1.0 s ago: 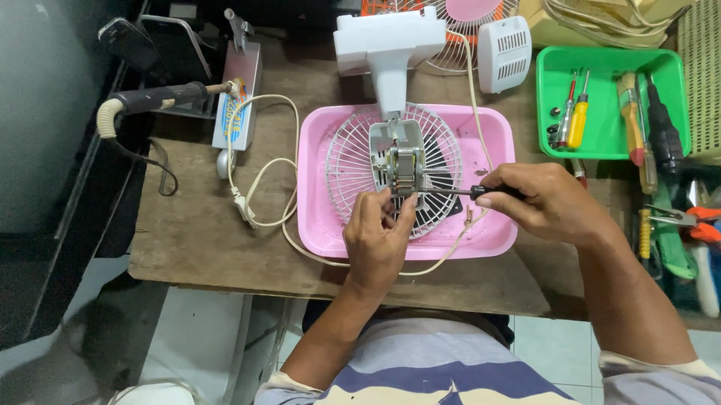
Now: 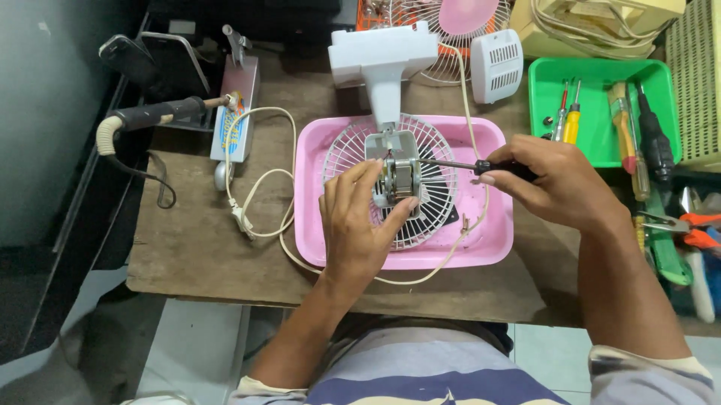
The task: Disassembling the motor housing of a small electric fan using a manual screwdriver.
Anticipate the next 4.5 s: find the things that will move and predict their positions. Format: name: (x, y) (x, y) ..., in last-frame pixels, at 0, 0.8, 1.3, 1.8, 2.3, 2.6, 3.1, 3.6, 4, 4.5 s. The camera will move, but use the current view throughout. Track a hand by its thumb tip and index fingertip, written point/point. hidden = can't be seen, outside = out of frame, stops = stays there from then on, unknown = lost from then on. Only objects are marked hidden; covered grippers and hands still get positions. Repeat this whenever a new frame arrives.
black-handled screwdriver: (478, 166) (475, 168) (472, 165) (473, 168) (474, 167) (474, 164) (475, 163) (557, 166) (535, 185) (531, 183)
left hand: (415, 200)/(382, 163) (410, 199)/(384, 164) (407, 198)/(381, 161) (415, 203)/(386, 164) (417, 203)/(387, 165) (416, 203)/(386, 166) (416, 203)/(385, 164) (407, 206)/(373, 165) (381, 195)/(371, 156) (412, 194)/(404, 122)
right hand: (484, 181)/(489, 170) (481, 183)/(485, 166) (474, 179)/(480, 156) (475, 186)/(477, 159) (477, 184)/(482, 166) (476, 181)/(477, 160) (482, 178)/(481, 159) (556, 180)/(556, 161) (527, 191)/(536, 180) (520, 189)/(532, 177)

